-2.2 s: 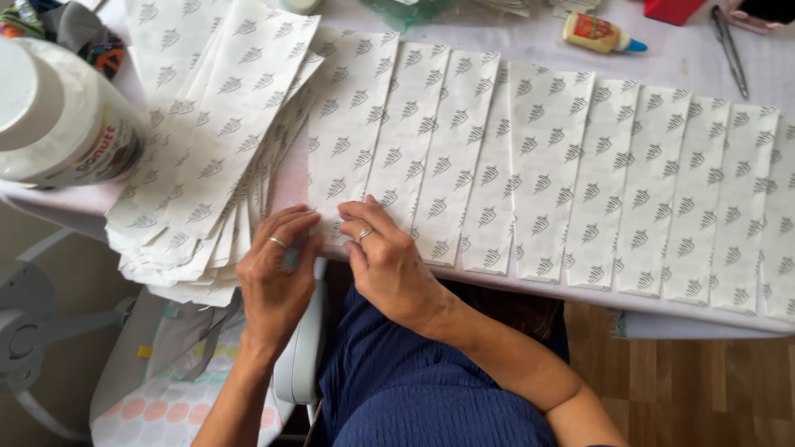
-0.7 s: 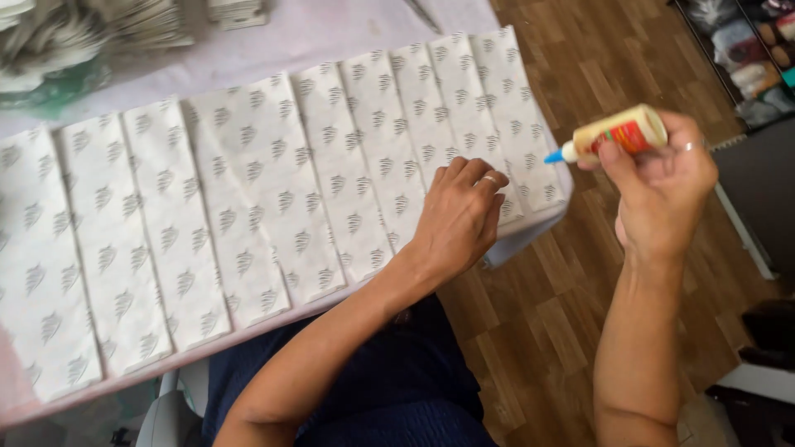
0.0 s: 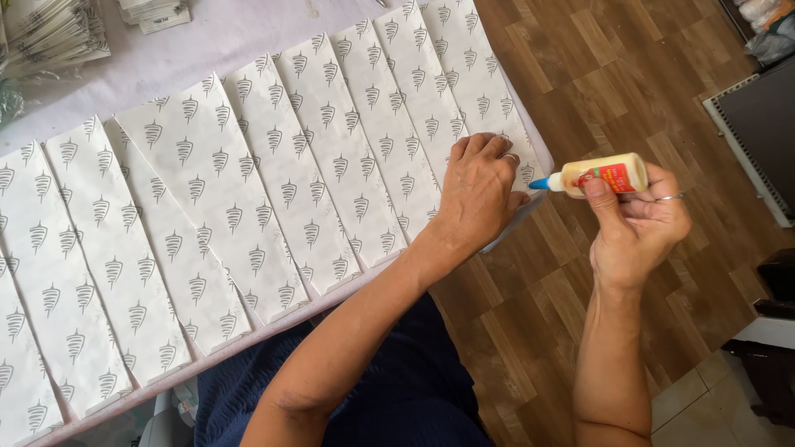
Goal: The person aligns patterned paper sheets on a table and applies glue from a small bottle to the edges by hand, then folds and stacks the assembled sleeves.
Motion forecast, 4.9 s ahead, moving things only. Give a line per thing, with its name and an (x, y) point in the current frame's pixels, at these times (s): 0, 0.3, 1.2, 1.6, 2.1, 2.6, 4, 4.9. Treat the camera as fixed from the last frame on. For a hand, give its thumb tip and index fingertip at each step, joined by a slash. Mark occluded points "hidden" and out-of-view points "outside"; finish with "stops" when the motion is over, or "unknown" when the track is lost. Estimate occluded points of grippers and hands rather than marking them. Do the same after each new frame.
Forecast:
small glue bottle with blue tip: (596, 176) (603, 173) (590, 177) (605, 174) (611, 170) (620, 171) (567, 194) (567, 189)
left hand: (523, 198)/(509, 168) (521, 212)/(507, 172) (545, 187)/(508, 174) (502, 178)/(508, 176) (501, 179)/(507, 174) (499, 177)/(505, 173) (472, 214)/(458, 205) (432, 198)/(446, 194)
right hand: (589, 176)/(621, 169) (598, 169)/(627, 167) (585, 175)/(615, 171) (604, 171)/(626, 171) (613, 168)/(631, 176) (623, 165)/(634, 176) (568, 195)/(593, 187) (576, 188)/(585, 193)

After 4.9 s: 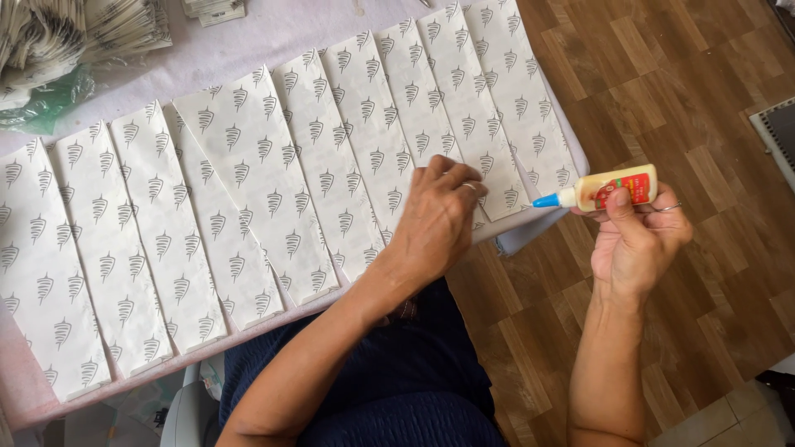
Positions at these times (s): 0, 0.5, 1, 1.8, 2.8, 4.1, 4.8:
small glue bottle with blue tip: (607, 190) (539, 204) (541, 207) (559, 206) (491, 220) (405, 245) (409, 243)
left hand: (467, 193)/(481, 190) (455, 241)/(446, 216) (456, 233)/(449, 214) (415, 211)/(428, 206) (403, 253)/(393, 235) (357, 293)/(344, 262) (336, 264)/(346, 260)
right hand: (615, 190)/(623, 197) (537, 206)/(558, 193) (538, 208)/(561, 196) (566, 208)/(581, 204) (498, 229)/(518, 208) (409, 256)/(423, 233) (409, 258)/(427, 233)

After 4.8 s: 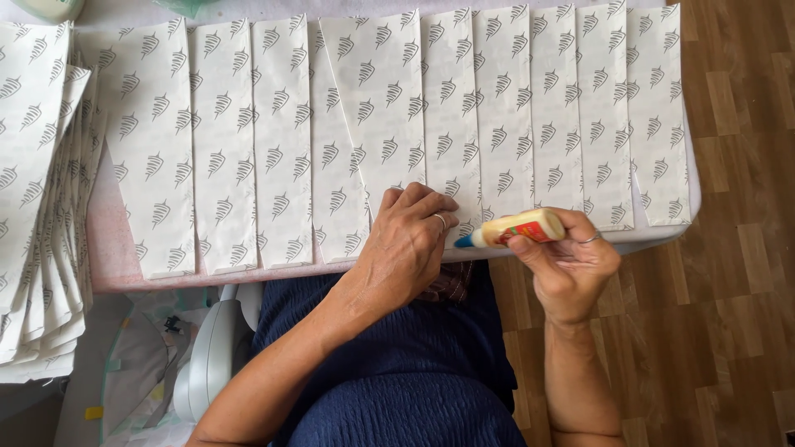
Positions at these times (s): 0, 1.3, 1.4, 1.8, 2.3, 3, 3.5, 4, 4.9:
small glue bottle with blue tip: (517, 228) (452, 231) (476, 229) (466, 233) (493, 231) (394, 236) (425, 232) (393, 239) (299, 244)
left hand: (446, 227)/(452, 227) (394, 271)/(393, 237) (398, 269)/(393, 237) (389, 247)/(397, 235) (367, 236)/(393, 239) (333, 274)/(327, 247) (338, 260)/(329, 242) (311, 246)/(327, 244) (272, 286)/(265, 251)
right hand: (513, 242)/(539, 224) (446, 245)/(467, 224) (469, 243)/(492, 221) (458, 246)/(483, 224) (497, 238)/(523, 218) (389, 248)/(408, 227) (425, 242)/(449, 219) (387, 250)/(408, 229) (300, 253)/(314, 231)

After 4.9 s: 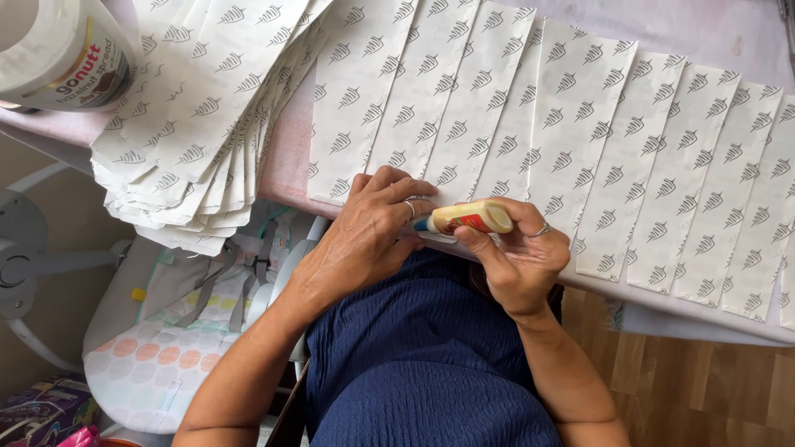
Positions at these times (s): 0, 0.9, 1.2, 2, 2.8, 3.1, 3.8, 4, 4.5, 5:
small glue bottle with blue tip: (468, 219) (486, 225) (525, 231) (421, 205) (430, 207) (466, 210) (339, 179) (384, 188) (346, 175) (493, 185)
left hand: (422, 247)/(435, 213) (413, 212)/(434, 214) (382, 193)/(396, 186) (370, 231)/(372, 201) (356, 198)/(374, 198) (319, 180)/(327, 177) (310, 214)/(317, 182) (314, 202)/(318, 181) (300, 192)/(319, 183) (290, 179)/(317, 175)
right hand: (466, 227)/(489, 212) (474, 234)/(500, 216) (518, 238)/(551, 222) (406, 217)/(432, 195) (421, 216)/(446, 198) (463, 218)/(492, 200) (330, 190)/(350, 168) (375, 198)/(396, 174) (337, 185)/(357, 163) (500, 195)/(531, 145)

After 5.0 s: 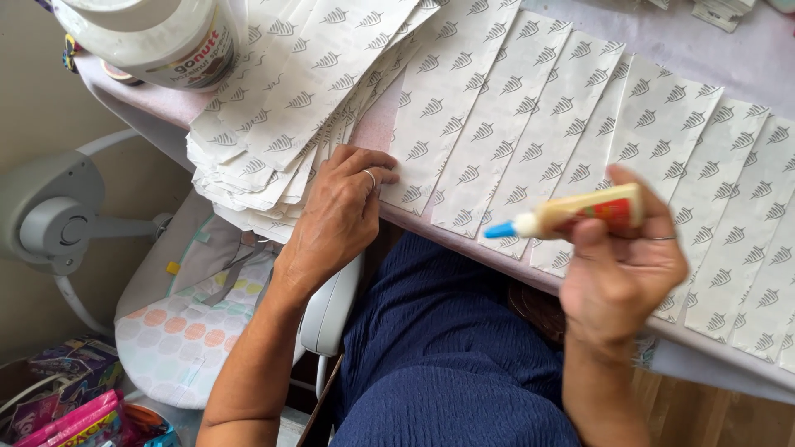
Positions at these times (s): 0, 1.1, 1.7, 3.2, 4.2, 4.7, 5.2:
small glue bottle with blue tip: (579, 214) (744, 46) (794, 71) stops
left hand: (371, 181)/(397, 181) (613, 237)/(647, 238) outside outside outside outside outside
right hand: (588, 225)/(622, 179) (742, 52)/(765, 20) outside outside outside outside outside

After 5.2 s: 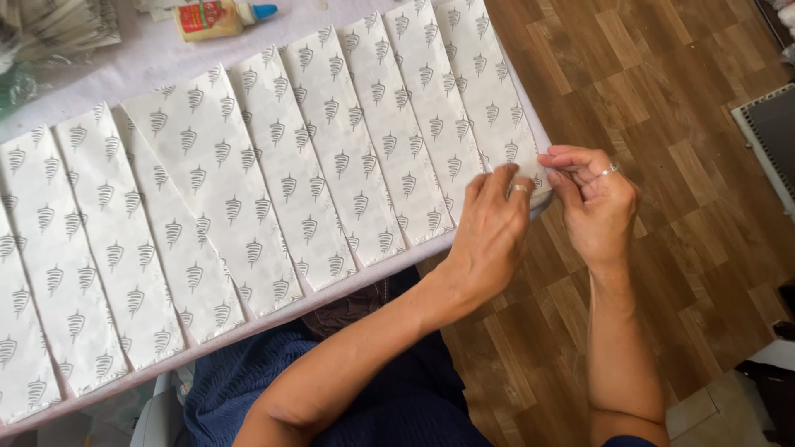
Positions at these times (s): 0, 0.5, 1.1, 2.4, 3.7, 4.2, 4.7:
left hand: (515, 216)/(529, 192) (473, 229)/(474, 215) (469, 226)/(464, 237) (465, 225)/(464, 205) (420, 248)/(419, 251) (423, 241)/(419, 252) (424, 243)/(419, 236)
right hand: (550, 170)/(556, 161) (489, 218)/(488, 202) (495, 211)/(496, 214) (491, 191)/(496, 190) (449, 236)/(445, 227) (447, 226)/(450, 229) (423, 224)/(453, 212)

